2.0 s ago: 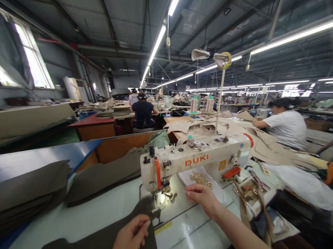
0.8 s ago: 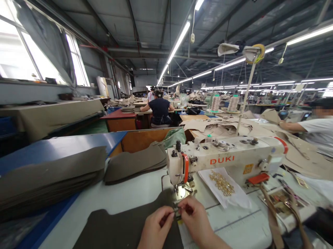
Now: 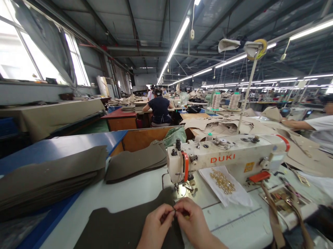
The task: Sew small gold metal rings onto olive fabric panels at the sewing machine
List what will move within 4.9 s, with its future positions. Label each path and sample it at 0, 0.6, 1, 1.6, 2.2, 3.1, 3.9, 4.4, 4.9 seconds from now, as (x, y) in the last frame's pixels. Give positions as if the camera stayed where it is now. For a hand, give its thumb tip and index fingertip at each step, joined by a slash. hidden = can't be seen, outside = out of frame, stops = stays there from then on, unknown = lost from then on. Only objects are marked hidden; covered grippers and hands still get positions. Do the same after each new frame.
small gold metal ring: (174, 209) (173, 208) (173, 218) (175, 219) (176, 213) (178, 217) (175, 207) (176, 202) (176, 206)
small olive fabric loop strip: (173, 209) (170, 207) (170, 220) (173, 219) (175, 212) (175, 218) (173, 208) (175, 203) (175, 208)
left hand: (175, 213)/(175, 218) (173, 208)/(173, 206) (173, 219)/(171, 220) (170, 224)/(170, 222) (176, 218)/(172, 214) (173, 208)/(173, 208) (170, 210)/(173, 210) (172, 207)/(174, 213) (172, 207)/(175, 211)
right hand: (178, 214)/(174, 212) (174, 209)/(176, 208) (172, 216)/(175, 217) (180, 225)/(175, 224) (178, 218)/(178, 219) (186, 222)/(183, 220) (176, 208)/(176, 211) (179, 202)/(177, 206) (180, 210)/(178, 212)

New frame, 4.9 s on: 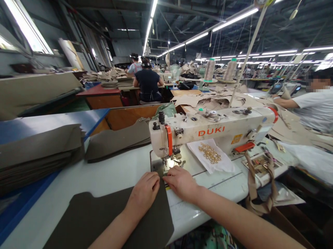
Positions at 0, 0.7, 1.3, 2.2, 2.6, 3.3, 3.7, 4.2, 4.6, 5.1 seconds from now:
olive fabric panel: (111, 217) (111, 217) (111, 217) (111, 217) (114, 210) (128, 187) (130, 181) (132, 180) (127, 191) (125, 193)
left hand: (157, 180)/(161, 183) (158, 179)/(161, 183) (158, 180)/(161, 184) (159, 179)/(162, 183) (158, 180)/(162, 182) (163, 167)/(167, 168) (163, 165)/(167, 166) (162, 164)/(166, 165) (160, 171)/(166, 167) (160, 174)/(166, 168)
right hand: (167, 181)/(164, 183) (175, 185)/(171, 184) (163, 197)/(162, 196) (165, 193)/(162, 189) (164, 190)/(163, 188) (167, 177)/(167, 175) (167, 173)/(167, 173) (167, 174)/(168, 174) (166, 180)/(165, 178) (167, 181)/(166, 179)

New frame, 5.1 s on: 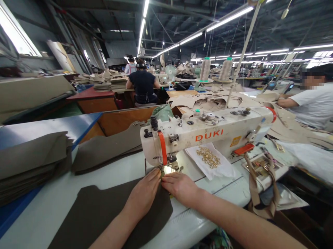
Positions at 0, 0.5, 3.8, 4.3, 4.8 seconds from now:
olive fabric panel: (114, 213) (118, 206) hidden (89, 233) (88, 237)

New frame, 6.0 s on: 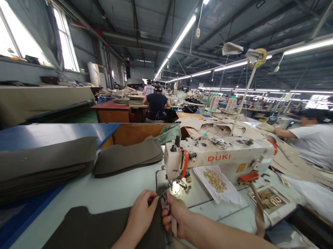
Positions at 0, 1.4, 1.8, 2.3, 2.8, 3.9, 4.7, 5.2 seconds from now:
small gold metal ring: (160, 197) (174, 210) (177, 208) (172, 208) (171, 207) (167, 205) (169, 203) (170, 204)
small olive fabric loop strip: (157, 198) (169, 209) (172, 207) (168, 209) (167, 207) (163, 207) (166, 205) (167, 205)
pink-handled thread snips with tan strap: (166, 203) (169, 206) (178, 201) (172, 216) (171, 213) stops
left hand: (156, 197)/(157, 201) (160, 207)/(160, 208) stops
right hand: (169, 190)/(165, 206) (165, 210)/(167, 215) (168, 203)/(173, 211) (173, 202)/(169, 230) (175, 201)/(170, 226) stops

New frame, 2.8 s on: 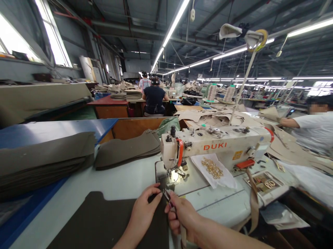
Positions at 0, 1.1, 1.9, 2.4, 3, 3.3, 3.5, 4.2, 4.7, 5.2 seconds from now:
olive fabric panel: (113, 221) (113, 221) (113, 221) (113, 221) (113, 221) (113, 221) (113, 221) (113, 221) (123, 221) (122, 212)
small gold metal ring: (161, 192) (159, 190) (160, 189) (161, 190) (164, 192) (162, 192) (161, 194) (149, 182) (141, 174) (141, 174)
small olive fabric loop strip: (159, 192) (156, 192) (158, 191) (159, 191) (162, 194) hidden hidden hidden (141, 177) (141, 177)
pink-handled thread snips with tan strap: (169, 199) (167, 197) (167, 197) (168, 197) (170, 192) (176, 188) (188, 186) (197, 191) (203, 195) (203, 195)
left hand: (159, 194)/(160, 196) (159, 192)/(160, 193) (160, 194)/(161, 194) (160, 194)/(161, 195) (165, 197)/(166, 200) (163, 194)/(164, 195) (162, 193)/(160, 195) (137, 186)/(138, 186) (154, 208)/(154, 193) (161, 208)/(167, 200)
right hand: (172, 188)/(168, 210) (172, 190)/(167, 209) (172, 190)/(168, 209) (170, 188)/(167, 209) (172, 183)/(171, 201) (178, 180)/(175, 198) (187, 186)/(189, 197) (188, 198)/(184, 198) (177, 203)/(170, 203) (185, 206)/(176, 207)

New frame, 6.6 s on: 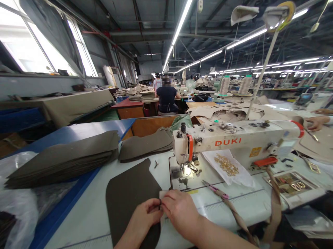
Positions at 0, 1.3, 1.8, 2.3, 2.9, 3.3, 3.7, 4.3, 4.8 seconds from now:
olive fabric panel: (132, 204) (132, 206) (132, 207) (131, 206) (136, 202) (136, 198) stops
pink-handled thread snips with tan strap: (216, 191) (216, 191) (216, 191) (216, 191) (216, 191) (216, 191) (214, 189) (211, 187) (208, 199)
left hand: (163, 213)/(164, 210) (163, 211)/(165, 207) (163, 212)/(165, 210) (163, 211)/(164, 209) (172, 211)/(176, 205) (174, 207)/(177, 213) (174, 206)/(175, 214) (178, 208)/(179, 216) (172, 210)/(180, 210)
right hand: (162, 206)/(163, 208) (169, 201)/(167, 205) (166, 203)/(166, 206) (163, 211)/(163, 218) (174, 196)/(172, 195) (175, 196)/(171, 193) (205, 190)/(200, 187) (220, 193)/(217, 194) (215, 213)/(213, 211)

